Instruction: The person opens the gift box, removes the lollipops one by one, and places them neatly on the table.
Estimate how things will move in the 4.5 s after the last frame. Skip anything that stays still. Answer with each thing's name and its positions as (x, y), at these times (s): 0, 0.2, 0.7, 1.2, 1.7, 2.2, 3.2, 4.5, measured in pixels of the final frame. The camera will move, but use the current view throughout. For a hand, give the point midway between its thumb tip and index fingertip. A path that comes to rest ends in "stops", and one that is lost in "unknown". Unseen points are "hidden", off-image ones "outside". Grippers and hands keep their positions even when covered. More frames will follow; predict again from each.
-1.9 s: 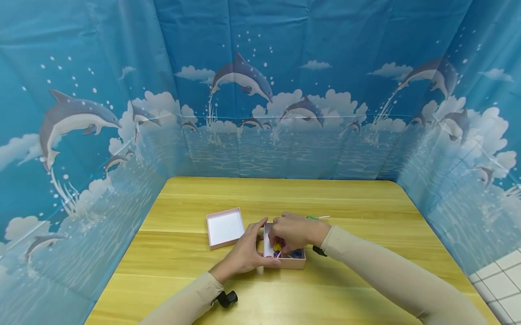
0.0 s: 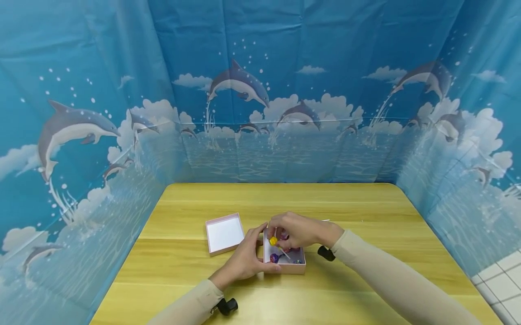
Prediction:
yellow lollipop: (274, 241) (272, 239) (273, 231) (288, 222) (301, 224) (308, 227) (311, 237) (310, 239)
right hand: (281, 242) (280, 239) (280, 231) (293, 225) (306, 226) (314, 229) (318, 238) (317, 236)

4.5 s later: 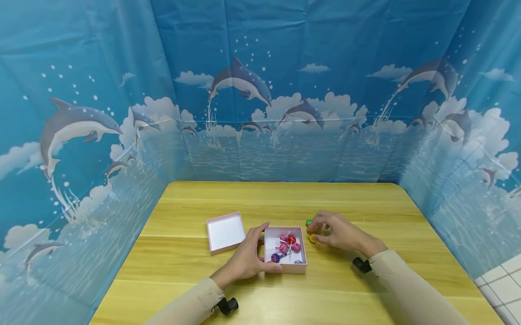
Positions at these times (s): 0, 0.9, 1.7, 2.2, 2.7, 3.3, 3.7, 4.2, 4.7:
purple lollipop: (275, 257) (275, 257) (275, 257) (275, 258) (275, 257) (276, 258) (274, 255) (274, 250) (275, 242)
right hand: (318, 236) (289, 242) (281, 254) (283, 255) (283, 258) (284, 258) (284, 256) (283, 253) (283, 245)

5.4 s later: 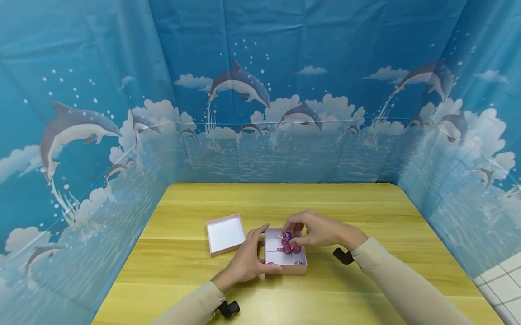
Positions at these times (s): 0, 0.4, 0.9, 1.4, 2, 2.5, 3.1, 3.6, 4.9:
purple lollipop: (288, 237) (296, 235) (305, 235) (312, 236) (317, 243) (317, 246) (315, 247) (315, 247) hidden
right hand: (294, 239) (303, 237) (311, 237) (319, 238) (325, 244) (325, 247) (324, 248) (323, 249) (314, 246)

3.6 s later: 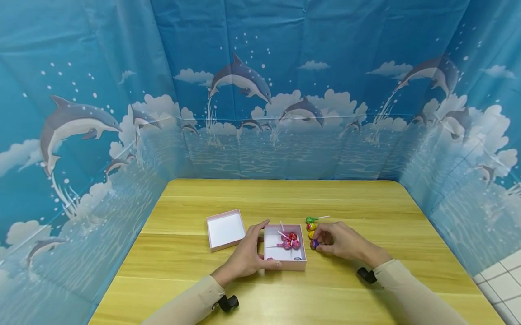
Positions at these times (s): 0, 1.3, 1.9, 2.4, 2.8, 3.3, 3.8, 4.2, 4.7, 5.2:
blue lollipop: (297, 258) (297, 258) (296, 258) (296, 258) (295, 257) (293, 256) (294, 251) (296, 246) (299, 243) (308, 240)
right hand: (323, 245) (313, 243) (304, 257) (298, 256) (301, 254) (301, 251) (304, 247) (308, 243) (316, 239) (327, 237)

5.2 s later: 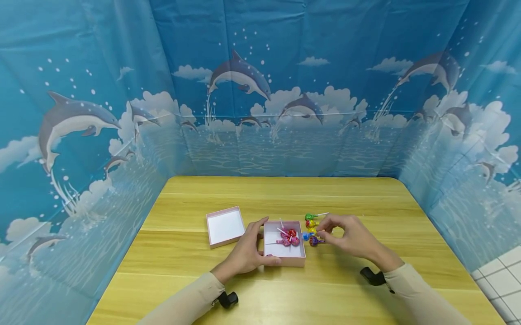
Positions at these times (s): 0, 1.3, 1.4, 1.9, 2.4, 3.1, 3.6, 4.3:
blue lollipop: (307, 237) (315, 249) stops
right hand: (326, 234) (335, 247) (335, 247) (337, 250) (337, 249) (326, 241) (296, 243) (283, 256)

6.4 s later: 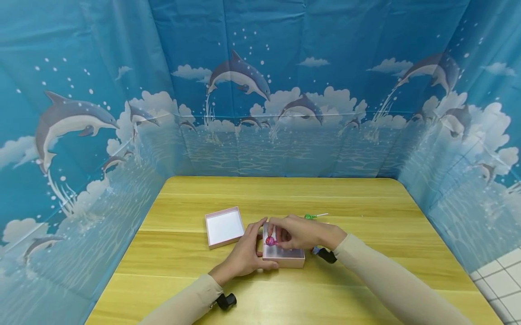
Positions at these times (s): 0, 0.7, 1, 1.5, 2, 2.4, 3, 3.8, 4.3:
pink lollipop: (270, 241) (274, 236) (276, 231) (275, 228) (279, 224) (283, 223) (294, 219) (312, 212) (322, 208)
right hand: (282, 243) (282, 239) (283, 234) (281, 232) (286, 227) (287, 227) (298, 222) (317, 214) (328, 210)

